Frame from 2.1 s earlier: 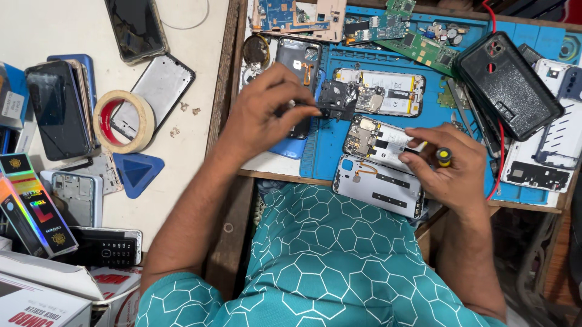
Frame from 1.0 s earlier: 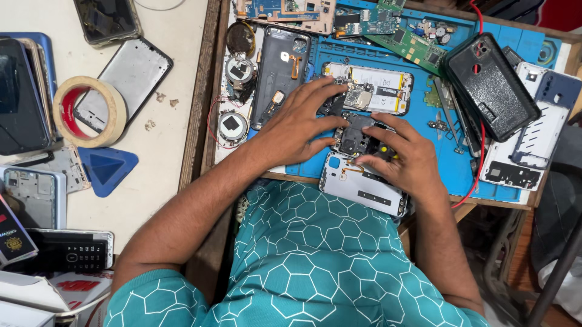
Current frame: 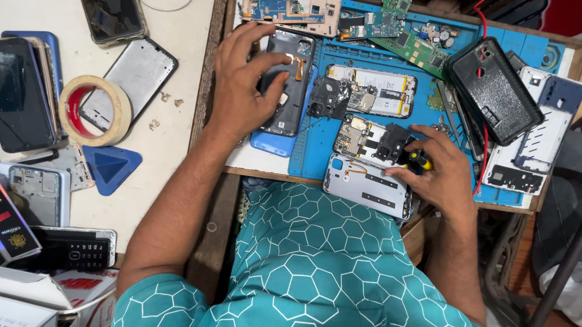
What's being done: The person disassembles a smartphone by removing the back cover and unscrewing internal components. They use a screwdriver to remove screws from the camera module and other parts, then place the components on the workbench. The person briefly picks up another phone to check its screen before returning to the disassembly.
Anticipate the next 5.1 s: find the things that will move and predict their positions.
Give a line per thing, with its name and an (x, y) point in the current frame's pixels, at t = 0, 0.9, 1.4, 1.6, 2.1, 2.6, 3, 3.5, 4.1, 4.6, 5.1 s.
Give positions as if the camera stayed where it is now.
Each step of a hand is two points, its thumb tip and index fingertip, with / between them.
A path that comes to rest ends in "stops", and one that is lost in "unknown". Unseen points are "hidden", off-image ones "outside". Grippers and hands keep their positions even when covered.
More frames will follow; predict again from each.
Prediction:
yellow and black screwdriver: (419, 161) (425, 162) (482, 163) (471, 165) (468, 162) (431, 158) (422, 157) (421, 153) (440, 129) (415, 141) (426, 124)
black plastic motherboard and camera cover: (394, 144) (394, 144) (458, 138) (466, 134) (460, 131) (399, 143) (398, 147) (402, 145) (433, 101) (417, 121) (397, 124)
left hand: (282, 77)/(284, 63) (286, 85)/(287, 68) (289, 89)/(290, 71) (289, 91)/(288, 70) (290, 93)/(289, 71) (308, 95)/(311, 79) (343, 61)/(355, 63) (341, 60)/(352, 56) (399, 93)/(402, 85) (404, 115)/(408, 103) (382, 116)/(394, 98)
right hand: (386, 174)/(410, 150) (390, 170)/(408, 140) (480, 159)/(462, 133) (510, 146)/(458, 133) (486, 148)/(455, 127) (391, 163)/(411, 133) (386, 164)/(405, 134) (385, 159)/(404, 130) (446, 113)/(431, 98) (424, 118)/(393, 117) (414, 118)/(393, 115)

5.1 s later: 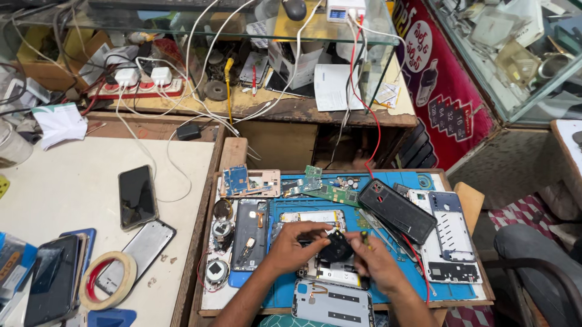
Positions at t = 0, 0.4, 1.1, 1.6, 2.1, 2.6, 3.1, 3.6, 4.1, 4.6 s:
yellow and black screwdriver: (366, 243) (354, 104) (360, 77) (365, 57) (404, 210) (400, 225) (380, 239) (364, 245) stops
black plastic motherboard and camera cover: (336, 247) (319, 240) (307, 235) (306, 243) (315, 257) stops
working smartphone with pattern lock screen: hidden hidden hidden (324, 27) (359, 165) (360, 176) (332, 195) (310, 211) (306, 210) (304, 210)
left hand: (326, 244)/(330, 229) (315, 238)/(320, 223) (310, 238)/(313, 228) (312, 241)/(313, 231) (315, 249)/(317, 241) (314, 251)/(317, 243) (305, 219)/(324, 209) (275, 203)/(331, 205) (275, 201)/(328, 203) (273, 199)/(326, 204)
right hand: (355, 241)/(343, 242) (326, 104)/(328, 96) unknown

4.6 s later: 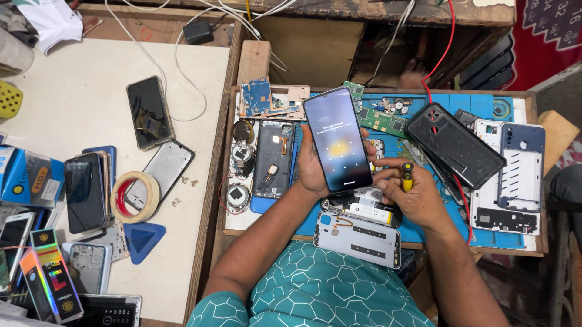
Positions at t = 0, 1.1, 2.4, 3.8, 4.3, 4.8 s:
yellow and black screwdriver: (406, 181) (415, 179) (527, 166) (355, 190) (357, 188) (405, 160)
black plastic motherboard and camera cover: (340, 200) (340, 200) (340, 191) (299, 157) (319, 160) (349, 155)
working smartphone with pattern lock screen: (337, 140) (348, 140) (477, 144) (465, 144) stops
left hand: (300, 123)/(364, 131) (317, 132)/(367, 124) (335, 198)/(333, 175) (299, 166)/(296, 158) (314, 169)/(311, 157) (355, 164)/(353, 152)
right hand: (379, 183)/(376, 164) (372, 197)/(392, 149) (488, 188)/(525, 154) (341, 194)/(340, 185) (339, 190)/(340, 179) (374, 152)/(374, 150)

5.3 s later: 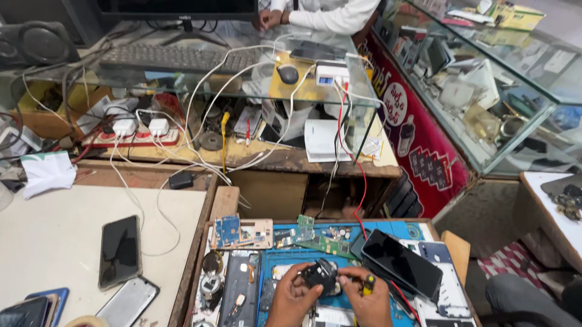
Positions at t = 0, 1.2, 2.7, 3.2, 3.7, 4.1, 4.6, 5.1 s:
yellow and black screwdriver: (367, 286) (379, 300) (356, 303) (358, 300) (360, 300) outside outside hidden
black plastic motherboard and camera cover: (320, 276) (332, 294) (334, 317) (337, 318) (331, 319) (347, 306) (340, 297) (330, 294)
left hand: (322, 284)/(315, 260) (319, 295)/(322, 281) (327, 317)/(326, 293) (328, 319)/(326, 297) (323, 318)/(324, 297) (326, 319)/(334, 322) (324, 315)/(326, 315) (317, 307)/(318, 309)
right hand: (340, 279)/(340, 270) (348, 287)/(353, 281) (328, 304)/(328, 291) (332, 306)/(330, 294) (332, 307)/(334, 301) (345, 323)/(340, 326) (329, 323)/(336, 313) (327, 321)/(330, 275)

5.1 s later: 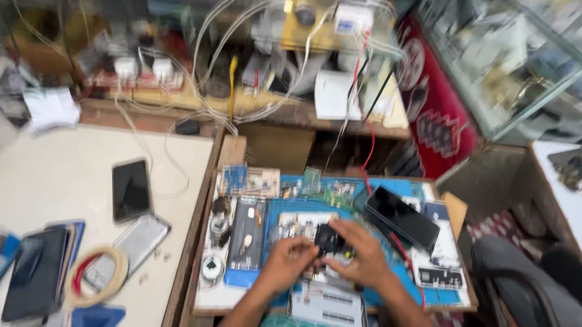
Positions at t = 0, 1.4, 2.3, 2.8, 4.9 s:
yellow and black screwdriver: hidden (359, 254) (329, 276) (360, 260) (357, 244)
black plastic motherboard and camera cover: (331, 239) (334, 238) (303, 263) (308, 264) (312, 257)
left hand: (318, 250)/(319, 251) (313, 248)/(321, 242) (298, 268)/(297, 253) (303, 273)/(306, 265) (296, 261)/(297, 251)
right hand: (327, 262)/(333, 223) (330, 256)/(345, 224) (303, 288)/(311, 255) (338, 260)/(339, 244) (354, 246)/(346, 231)

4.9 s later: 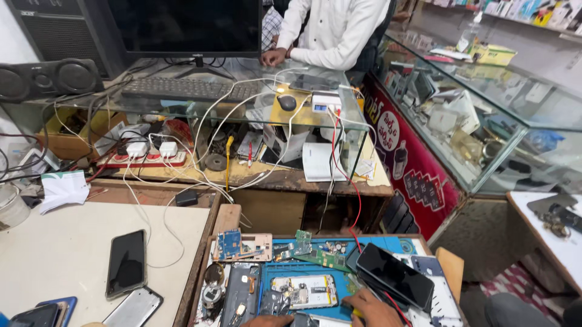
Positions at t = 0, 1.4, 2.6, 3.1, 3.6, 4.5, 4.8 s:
yellow and black screwdriver: (357, 312) (365, 310) (390, 317) outside (386, 308) (327, 307) (305, 313)
right hand: (354, 316)/(344, 299) (355, 313)/(354, 297) (380, 315)/(387, 304) outside/(382, 317) (381, 310)/(403, 292) (322, 315)/(345, 296) (303, 323)/(319, 304)

